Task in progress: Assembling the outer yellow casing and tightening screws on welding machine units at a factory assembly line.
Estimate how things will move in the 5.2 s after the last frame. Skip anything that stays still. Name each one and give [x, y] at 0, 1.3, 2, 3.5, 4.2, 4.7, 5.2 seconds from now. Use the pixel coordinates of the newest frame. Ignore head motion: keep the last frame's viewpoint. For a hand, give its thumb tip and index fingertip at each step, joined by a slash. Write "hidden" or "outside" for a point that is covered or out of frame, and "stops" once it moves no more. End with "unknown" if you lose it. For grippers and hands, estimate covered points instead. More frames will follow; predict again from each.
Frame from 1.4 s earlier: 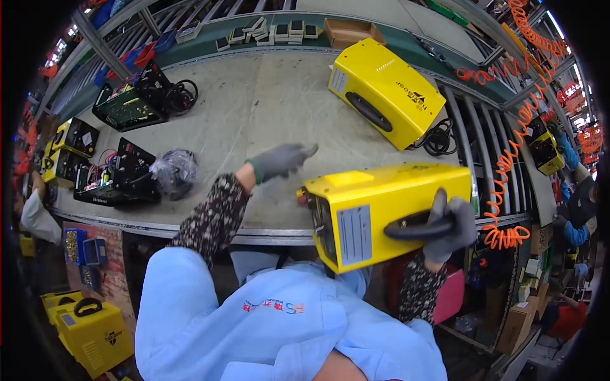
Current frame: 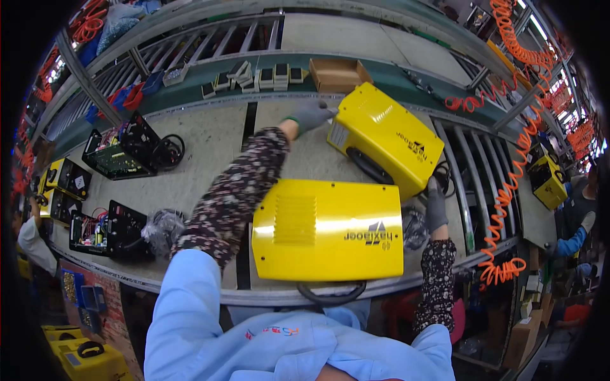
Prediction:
yellow welding machine with black cord: [386, 139] [293, 130] [294, 135] stops
pneumatic screwdriver with orange coiled hose: hidden [456, 272] [486, 258] [433, 217] [436, 234] [438, 210] [446, 204]
left hand: [336, 113]/[328, 112] [232, 135]/[228, 129] [366, 238]/[383, 219] [363, 245]/[381, 229] [364, 247]/[382, 231] [369, 239]/[379, 228] [374, 236]/[377, 228]
right hand: [432, 186]/[430, 181] [457, 277]/[464, 278] [503, 255]/[500, 225] [412, 213]/[420, 182] [422, 211]/[439, 191] [412, 196]/[434, 176] [426, 186]/[440, 169]

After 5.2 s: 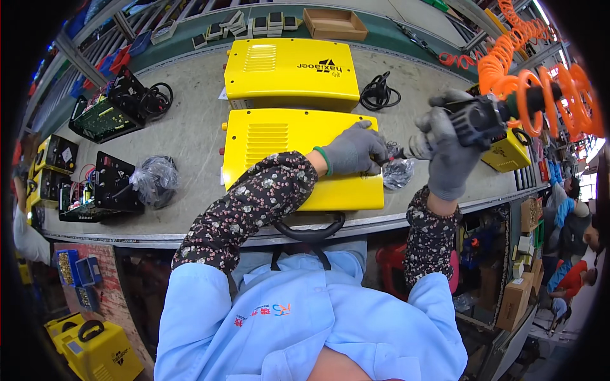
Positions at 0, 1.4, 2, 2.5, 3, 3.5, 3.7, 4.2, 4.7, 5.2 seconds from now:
pneumatic screwdriver with orange coiled hose: [457, 129] [410, 64] [408, 42] [391, 43] [365, 44] [364, 44] [354, 45] [341, 36] [344, 20] [272, 27]
left hand: [377, 172]/[380, 164] [359, 125]/[362, 115] [341, 104]/[336, 101] [233, 136]/[241, 140] [300, 114]/[307, 103] [303, 121]/[312, 111] [302, 120]/[312, 111] [309, 118]/[312, 110] [309, 106]/[306, 101] [253, 110]/[257, 103]
right hand: [438, 108]/[450, 95] [393, 51]/[397, 41] [385, 22]/[391, 14] [398, 19]/[389, 12] [345, 29]/[349, 20] [344, 33]/[348, 22] [331, 45]/[329, 30] [314, 37]/[319, 22] [316, 10]/outside [249, 22]/[252, 12]

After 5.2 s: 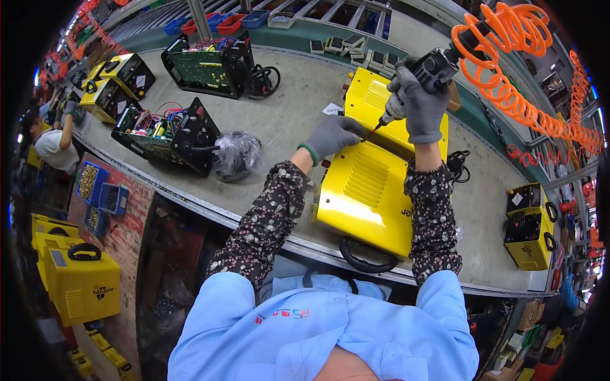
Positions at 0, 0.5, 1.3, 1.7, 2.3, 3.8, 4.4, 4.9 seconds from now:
pneumatic screwdriver with orange coiled hose: [417, 83] [412, 84] [417, 97] [407, 93] [409, 87] [396, 90] [388, 89] [399, 128]
left hand: [357, 137]/[360, 132] [355, 147]/[362, 136] [359, 148]/[364, 139] [358, 149]/[364, 140] [359, 149]/[363, 137] [339, 167]/[345, 153] [342, 165]/[345, 154] [322, 148]/[332, 150]
right hand: [402, 68]/[405, 60] [395, 71]/[397, 61] [397, 99]/[391, 76] [373, 101]/[376, 82] [388, 76]/[393, 65] [364, 85]/[373, 69] [358, 89]/[362, 71] [364, 125]/[361, 96]

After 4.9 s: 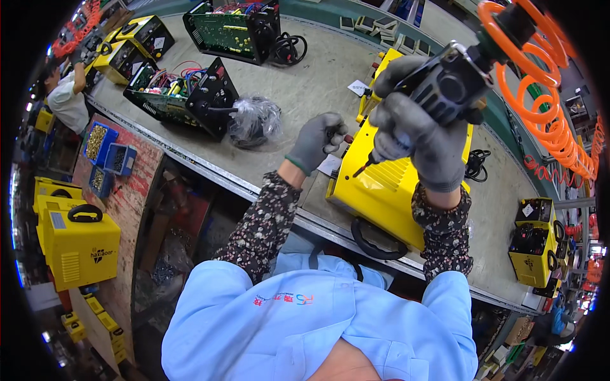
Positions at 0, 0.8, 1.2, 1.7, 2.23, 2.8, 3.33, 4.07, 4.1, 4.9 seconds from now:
pneumatic screwdriver with orange coiled hose: [429, 105] [399, 116] [407, 115] [451, 37] [435, 38] [421, 27] [438, 18] [423, 14] [424, 12] [443, 20]
left hand: [342, 121]/[352, 124] [345, 188]/[352, 174] [349, 182]/[353, 173] [352, 98]/[359, 98] [383, 101]/[383, 87] [382, 93]/[381, 85] [380, 65]/[383, 65] [387, 74]/[388, 69] [387, 73]/[387, 68] [394, 60]/[396, 57]
right hand: [394, 95]/[393, 66] [352, 146]/[356, 119] [365, 129]/[365, 97] [439, 16]/[441, 11] [420, 25]/[422, 17] [405, 15]/[407, 10] [426, 6]/[428, 2] [411, 3]/outside [410, 3]/outside [433, 8]/[435, 6]

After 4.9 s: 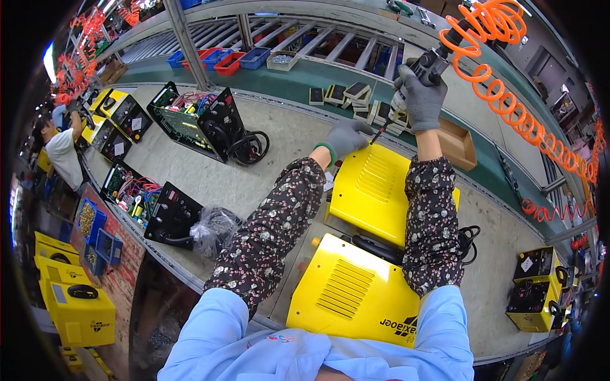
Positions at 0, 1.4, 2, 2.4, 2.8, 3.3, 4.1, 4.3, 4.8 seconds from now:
pneumatic screwdriver with orange coiled hose: [417, 81] [443, 87] [467, 114] [460, 109] [459, 105] [503, 134] [467, 117] [459, 114] [462, 108]
left hand: [365, 140]/[369, 134] [372, 140]/[367, 133] [411, 155]/[413, 155] [410, 160]/[410, 158] [408, 165]/[409, 160] stops
right hand: [403, 67]/[405, 64] [430, 70]/[433, 64] [458, 100]/[460, 96] [449, 98]/[451, 93] [445, 93]/[449, 90] [496, 115]/[497, 112] [453, 110]/[452, 98] [441, 111]/[442, 94] [444, 93]/[451, 89]

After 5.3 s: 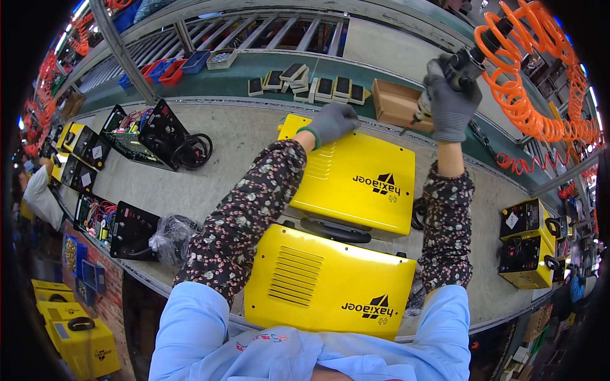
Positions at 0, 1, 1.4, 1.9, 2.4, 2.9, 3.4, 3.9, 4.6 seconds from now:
pneumatic screwdriver with orange coiled hose: [448, 81] [445, 88] [443, 85] [454, 94] [470, 141] [472, 146] [469, 143] [470, 139] [489, 266]
left hand: [356, 126]/[356, 124] [390, 152]/[399, 145] [392, 152]/[397, 146] [399, 149]/[397, 143] [405, 175]/[409, 179] [400, 188]/[405, 187] [401, 189]/[406, 187] [401, 194]/[405, 186] [350, 148]/[355, 162]
right hand: [428, 65]/[436, 60] [432, 80]/[432, 74] [430, 73]/[436, 71] [444, 77]/[449, 72] [456, 126]/[460, 114] [457, 127]/[462, 119] [453, 127]/[459, 116] [456, 127]/[459, 117] [476, 266]/[488, 249]

